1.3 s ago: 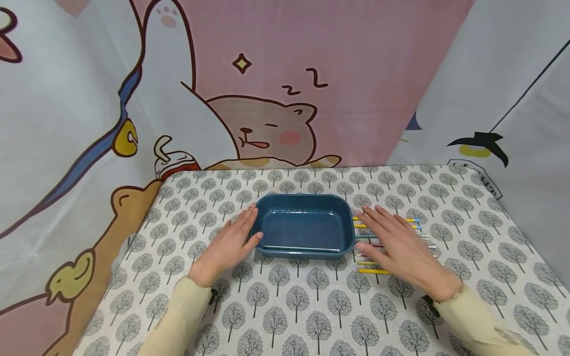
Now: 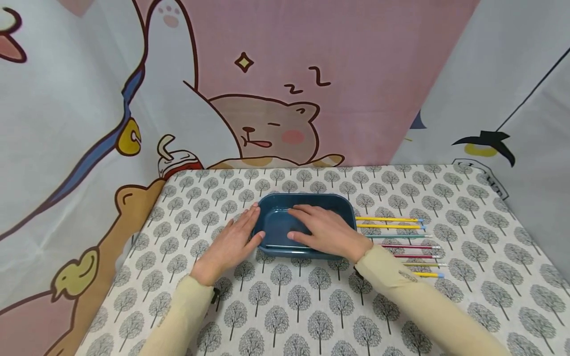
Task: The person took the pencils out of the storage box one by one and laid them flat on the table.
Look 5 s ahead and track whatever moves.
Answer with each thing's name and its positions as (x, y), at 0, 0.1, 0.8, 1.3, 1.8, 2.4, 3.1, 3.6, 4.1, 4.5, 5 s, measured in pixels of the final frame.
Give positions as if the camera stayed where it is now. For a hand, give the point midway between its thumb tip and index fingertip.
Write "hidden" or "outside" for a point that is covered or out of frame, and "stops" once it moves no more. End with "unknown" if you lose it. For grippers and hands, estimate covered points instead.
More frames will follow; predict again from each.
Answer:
light teal pencil: (303, 249) (303, 249) (303, 249) (303, 249) (303, 242) (305, 235) (310, 223) (329, 224) (342, 233) (355, 242) (368, 252)
right hand: (294, 223) (291, 226) (292, 242) (296, 246) (299, 246) (299, 236) (306, 224) (326, 226) (340, 235) (353, 244) (366, 253)

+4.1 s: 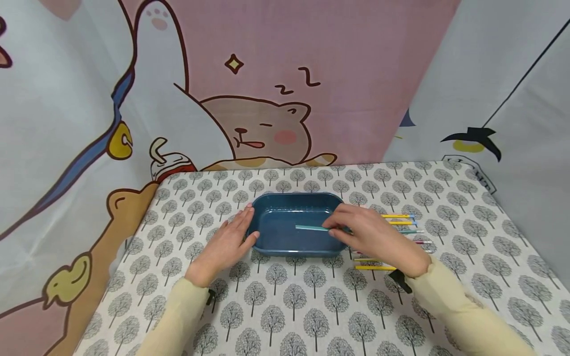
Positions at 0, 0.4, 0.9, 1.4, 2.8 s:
light teal pencil: (334, 230) (347, 239) (360, 248) (372, 256) (394, 276)
right hand: (333, 233) (346, 241) (359, 250) (370, 259) (390, 278)

